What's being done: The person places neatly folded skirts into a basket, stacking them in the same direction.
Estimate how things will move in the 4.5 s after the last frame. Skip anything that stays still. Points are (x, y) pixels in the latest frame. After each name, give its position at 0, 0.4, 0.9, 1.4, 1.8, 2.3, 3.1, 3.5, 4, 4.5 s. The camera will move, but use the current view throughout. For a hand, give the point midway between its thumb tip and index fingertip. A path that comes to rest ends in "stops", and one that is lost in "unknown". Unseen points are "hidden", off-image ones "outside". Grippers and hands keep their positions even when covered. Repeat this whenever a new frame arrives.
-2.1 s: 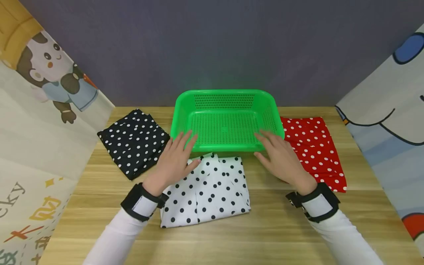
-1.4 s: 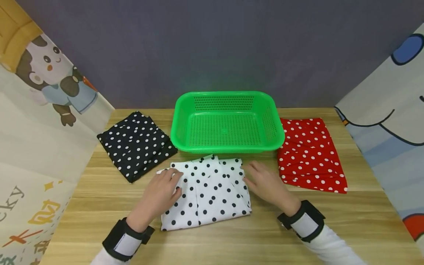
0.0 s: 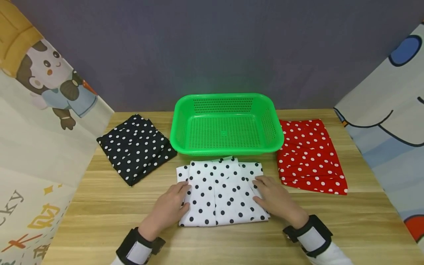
white skirt with black polka dots: (223, 192) (231, 191) (234, 191) (234, 191) (234, 191) (234, 192) (232, 194) (231, 180) (230, 156) (230, 137)
left hand: (190, 196) (199, 194) (200, 190) (197, 188) (199, 188) (199, 189) (195, 195) (194, 181) (193, 155) (195, 132)
right hand: (256, 192) (265, 192) (270, 186) (273, 187) (272, 187) (267, 185) (271, 194) (273, 181) (268, 153) (266, 131)

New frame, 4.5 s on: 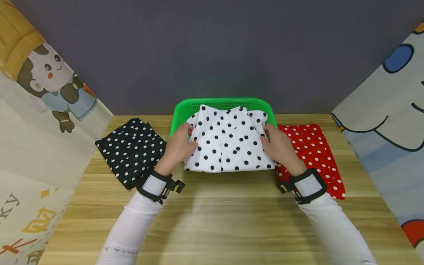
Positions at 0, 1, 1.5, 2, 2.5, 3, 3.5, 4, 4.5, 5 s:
white skirt with black polka dots: (229, 140) (227, 124) (226, 129) (225, 133) stops
left hand: (194, 135) (197, 119) (199, 124) (201, 124) (203, 126) (205, 129) (201, 135) (193, 153) (192, 172) (194, 179)
right hand: (265, 134) (260, 119) (256, 127) (252, 128) (249, 131) (250, 129) (258, 135) (279, 150) (300, 160) (305, 164)

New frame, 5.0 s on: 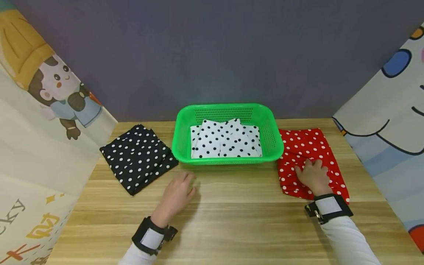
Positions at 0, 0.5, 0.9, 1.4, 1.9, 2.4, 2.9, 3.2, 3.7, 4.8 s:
red skirt with white polka dots: (311, 164) (315, 164) (319, 167) (323, 173) (322, 177) (323, 182) (322, 190) (316, 199) (301, 202) (261, 204)
left hand: (196, 183) (198, 186) (200, 187) (203, 188) (205, 188) (207, 189) (212, 191) (219, 194) (227, 200) (240, 216)
right hand: (307, 168) (312, 171) (318, 175) (325, 179) (328, 184) (328, 183) (328, 191) (323, 198) (306, 203) (265, 210)

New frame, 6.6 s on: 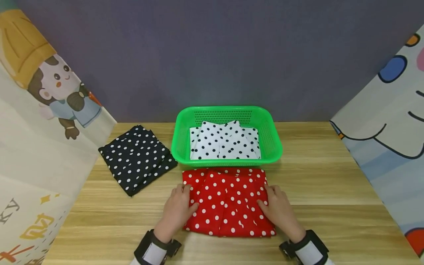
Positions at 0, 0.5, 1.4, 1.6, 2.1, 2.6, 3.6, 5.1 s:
red skirt with white polka dots: (227, 202) (228, 202) (228, 203) (228, 204) (229, 203) (229, 180) (230, 144) (228, 132)
left hand: (195, 198) (195, 200) (197, 200) (197, 201) (195, 204) (194, 182) (198, 140) (201, 129)
right hand: (265, 196) (264, 196) (262, 198) (263, 199) (267, 200) (267, 178) (266, 136) (256, 125)

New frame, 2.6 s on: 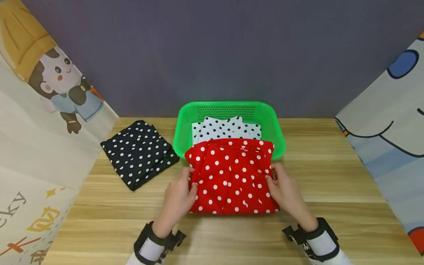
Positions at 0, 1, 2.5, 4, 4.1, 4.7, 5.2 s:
red skirt with white polka dots: (231, 177) (233, 141) (230, 128) (230, 137) stops
left hand: (196, 178) (201, 136) (203, 125) (205, 132) (205, 133) (205, 128) (193, 136)
right hand: (270, 175) (269, 133) (260, 121) (255, 131) (255, 130) (255, 126) (257, 130)

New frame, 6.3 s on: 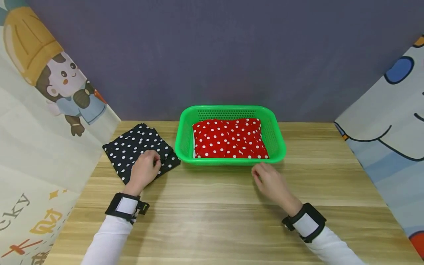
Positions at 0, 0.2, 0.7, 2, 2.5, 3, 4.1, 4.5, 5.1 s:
black skirt with white polka dots: (140, 157) (140, 157) (140, 157) (150, 180) (164, 191) (183, 199) (211, 203) (221, 203) (232, 202)
left hand: (159, 161) (151, 158) (139, 158) (150, 182) (163, 193) (179, 203) (183, 202) (194, 206) (205, 208)
right hand: (257, 175) (256, 180) (251, 183) (241, 188) (235, 192) (225, 198) (239, 202) (250, 199) (259, 196)

